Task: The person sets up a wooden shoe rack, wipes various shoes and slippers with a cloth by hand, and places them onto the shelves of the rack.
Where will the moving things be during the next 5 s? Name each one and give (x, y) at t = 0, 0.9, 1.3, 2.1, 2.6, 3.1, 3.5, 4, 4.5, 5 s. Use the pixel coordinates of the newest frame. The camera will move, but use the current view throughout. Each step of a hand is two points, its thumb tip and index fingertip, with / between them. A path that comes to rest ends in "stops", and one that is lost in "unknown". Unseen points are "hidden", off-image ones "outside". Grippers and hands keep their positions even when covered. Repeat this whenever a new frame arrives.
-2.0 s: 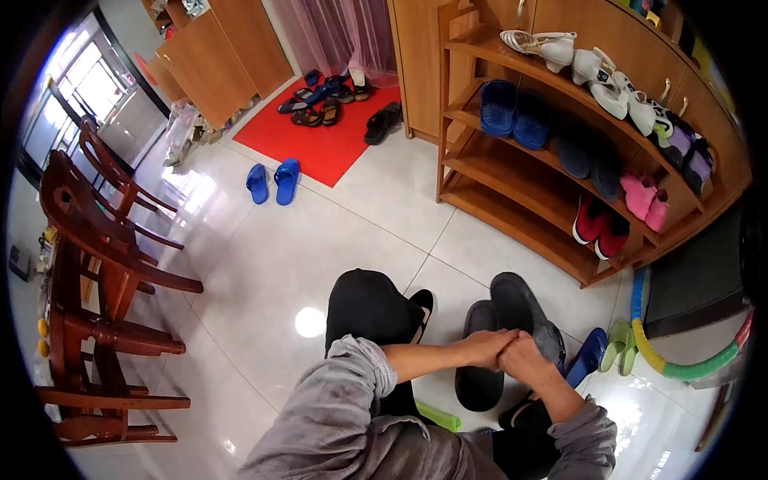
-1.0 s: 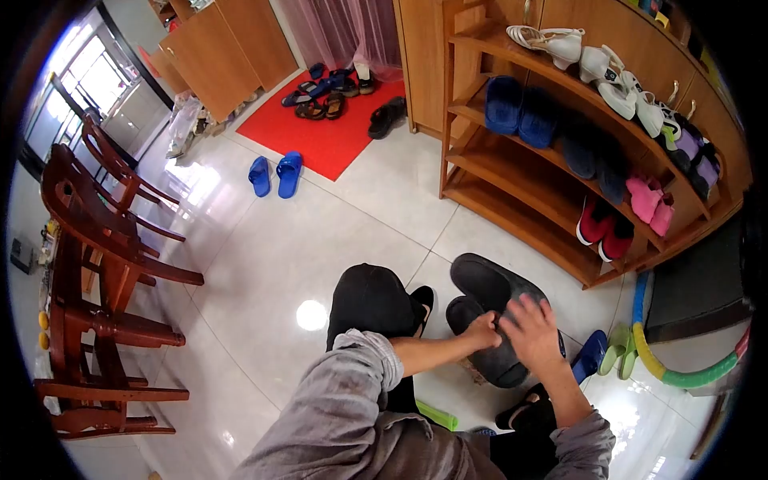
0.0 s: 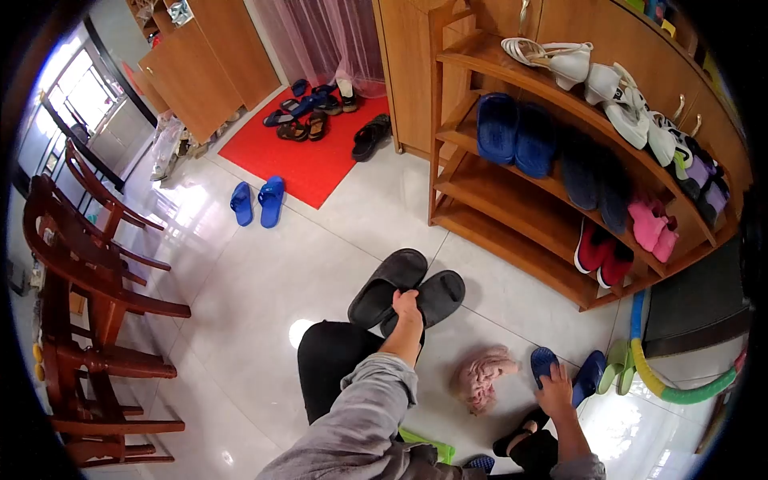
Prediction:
dark gray slipper: (388, 287) (371, 269) stops
dark gray slipper: (430, 301) (411, 273) stops
bright blue slipper: (242, 204) (242, 204) (242, 204) (242, 204) (242, 204) (242, 204) (242, 204) (245, 212) (247, 213) (280, 244)
bright blue slipper: (271, 202) (271, 202) (271, 202) (271, 202) (271, 202) (270, 196) (272, 202) (272, 202) (272, 203) (304, 250)
left hand: (415, 292)/(395, 287) (461, 327)/(456, 318) (453, 347)/(450, 334) (442, 278)/(445, 270) (339, 229)/(340, 227) (272, 217)/(262, 215) (261, 217)/(247, 214) (253, 226)/(251, 223) (262, 202)/(249, 216) (289, 245)/(285, 243)
right hand: (537, 394)/(543, 379) (515, 407)/(521, 394) (486, 424)/(494, 407) (462, 378)/(468, 364) (381, 281)/(381, 258) (368, 289)/(372, 255) (362, 292)/(371, 258) (365, 290)/(369, 256) (365, 290)/(371, 263) (372, 288)/(376, 261)

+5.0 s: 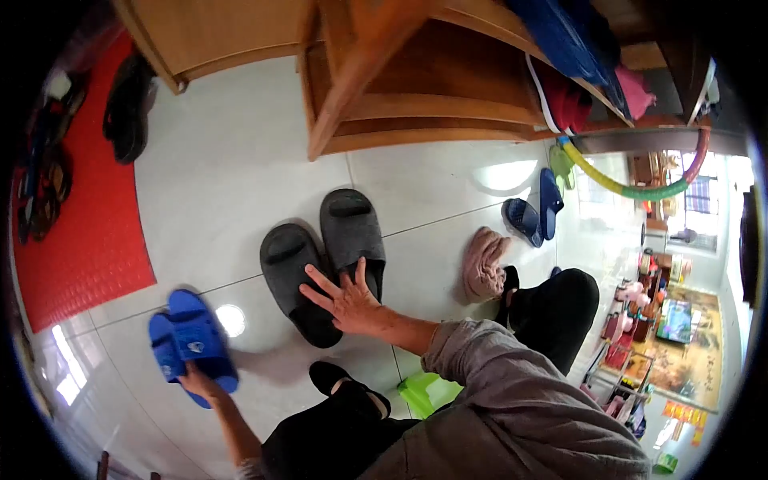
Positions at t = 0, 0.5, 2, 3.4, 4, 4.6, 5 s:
bright blue slipper: (172, 354) (191, 353) (554, 362) (607, 309) (602, 308) (577, 321) (584, 316)
bright blue slipper: (202, 340) (227, 337) (585, 342) (648, 276) (632, 288) (616, 300) (613, 297)
pink cloth: (485, 264) (484, 259) (591, 305) (611, 286) (606, 241) (548, 276) (610, 220)
left hand: (185, 356)/(177, 355) (208, 353)/(201, 352) (569, 381)/(582, 367) (648, 317)/(647, 288) (647, 305)/(644, 282) (633, 317)/(629, 289) (639, 304)/(636, 281)
right hand: (337, 316)/(308, 286) (469, 276)/(490, 243) (600, 369)/(609, 343) (647, 354)/(665, 334) (663, 280)/(664, 262) (617, 307)/(611, 295) (661, 300)/(672, 273)

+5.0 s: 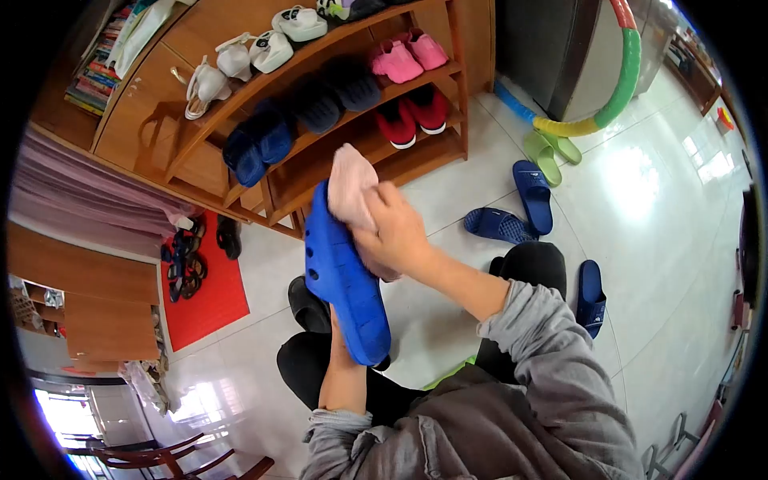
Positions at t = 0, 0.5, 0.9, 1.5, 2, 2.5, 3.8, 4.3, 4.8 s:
dark gray slipper: (331, 285) (331, 285) (331, 285) (331, 285) (331, 285) (331, 285) (305, 295) (298, 292) (298, 292)
bright blue slipper: (346, 275) (347, 279) (316, 271) (344, 248) (326, 189) (341, 162) stops
bright blue slipper: (360, 252) (377, 251) (355, 251) (371, 218) (353, 160) (367, 145) stops
navy slipper with white logo: (590, 299) (590, 299) (590, 299) (590, 299) (590, 299) (590, 299) (590, 299) (587, 303) (579, 256)
navy textured massage slipper: (500, 226) (500, 226) (500, 226) (500, 226) (500, 226) (500, 226) (456, 214) (468, 218) (453, 252)
pink cloth: (355, 198) (396, 239) (442, 319) (454, 305) stops
left hand: (337, 245)/(350, 228) (344, 260)/(354, 246) (320, 261)/(329, 248) (348, 222)/(343, 219) (325, 148)/(324, 159) (324, 158)/(328, 159) (304, 283)/(298, 279) (461, 230)/(468, 226) (516, 199)/(521, 189)
right hand: (356, 227)/(362, 194) (391, 229)/(400, 214) (417, 297)/(417, 276) (394, 249)/(409, 218) (366, 166)/(371, 148) (402, 185)/(397, 170) (464, 220)/(468, 220) (591, 311)/(593, 306) (572, 258)/(581, 260)

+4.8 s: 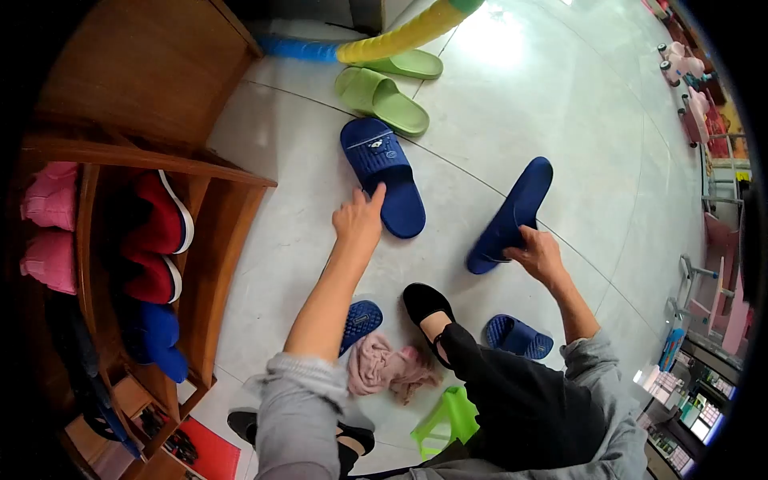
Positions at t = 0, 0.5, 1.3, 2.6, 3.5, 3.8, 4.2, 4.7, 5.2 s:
navy slipper with white logo: (383, 175) (376, 200) (351, 211) outside outside outside outside outside outside
navy slipper with white logo: (510, 216) (369, 263) (328, 257) outside outside outside outside outside outside
pink cloth: (389, 367) (389, 367) (389, 367) (339, 459) (250, 440) (277, 463) outside (268, 405) (318, 414)
left hand: (375, 210)/(375, 188) (309, 236)/(313, 237) (356, 232)/(343, 245) outside outside outside outside outside outside
right hand: (508, 253)/(522, 246) (355, 262)/(351, 266) (383, 220)/(375, 201) outside outside outside outside outside outside

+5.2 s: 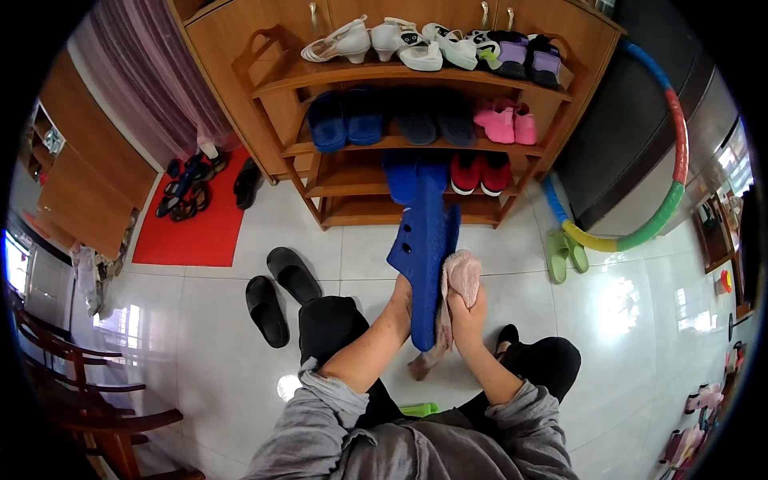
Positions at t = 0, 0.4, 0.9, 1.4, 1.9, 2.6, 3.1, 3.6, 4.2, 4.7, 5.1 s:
navy slipper with white logo: (451, 240) (466, 249) (436, 251) (408, 253) (379, 222) (363, 184) stops
navy slipper with white logo: (421, 266) (432, 282) (425, 288) (380, 248) (337, 232) (319, 183) (332, 178) stops
navy textured massage slipper: (490, 413) (490, 413) (490, 413) (490, 413) (490, 413) (490, 413) (490, 413) (493, 409) (457, 357) (426, 327) (420, 325)
pink cloth: (457, 290) (479, 275) (463, 246) (415, 362) stops
left hand: (427, 255)/(446, 255) (436, 268)/(452, 265) (442, 278)/(453, 270) (388, 241)/(396, 234) (359, 224)/(357, 224) (351, 163)/(345, 157) (366, 197)/(363, 194) (432, 298)/(417, 288) (420, 290)/(415, 283) (422, 326)/(419, 322) (442, 320)/(426, 323)
right hand: (456, 291)/(467, 272) (475, 275)/(480, 261) (463, 263)/(485, 241) (429, 330)/(438, 313) (392, 263)/(409, 234) (366, 187)/(385, 175) (451, 270)/(454, 265) (480, 410)/(481, 406) (448, 362)/(446, 363) (455, 340)/(453, 333) (459, 332)/(462, 321)

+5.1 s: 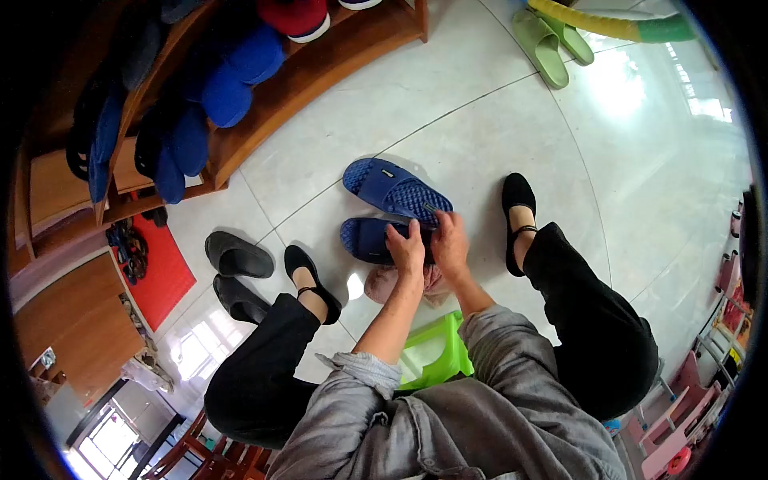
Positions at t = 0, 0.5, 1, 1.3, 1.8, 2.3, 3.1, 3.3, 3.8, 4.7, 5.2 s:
navy textured massage slipper: (397, 192) (391, 205) (326, 265) (311, 293) (354, 426) (291, 272) (249, 265) (236, 263) (342, 323) (280, 258) (347, 247)
navy textured massage slipper: (384, 241) (390, 240) (309, 304) (285, 434) hidden outside outside outside outside (193, 453) (276, 354)
pink cloth: (402, 286) (424, 283) (391, 278) (388, 289) (262, 451) (219, 263) outside (272, 409) (310, 404) (406, 441) (406, 441)
left hand: (409, 219)/(393, 226) (375, 217)/(380, 226) (296, 288)/(311, 271) (271, 358)/(290, 330) outside (215, 366)/(219, 316) (218, 425)/(232, 381) (206, 395)/(219, 350) (233, 400)/(252, 358) (220, 325)/(213, 304) (318, 271)/(323, 286)
right hand: (439, 229)/(436, 212) (441, 265)/(443, 246) (411, 292)/(405, 266) (407, 329)/(404, 284) outside/(211, 445) (232, 290)/(262, 117) (259, 473)/outside (322, 447)/(283, 459) (333, 405)/(378, 355) (389, 350)/(401, 290) (389, 294)/(396, 252)

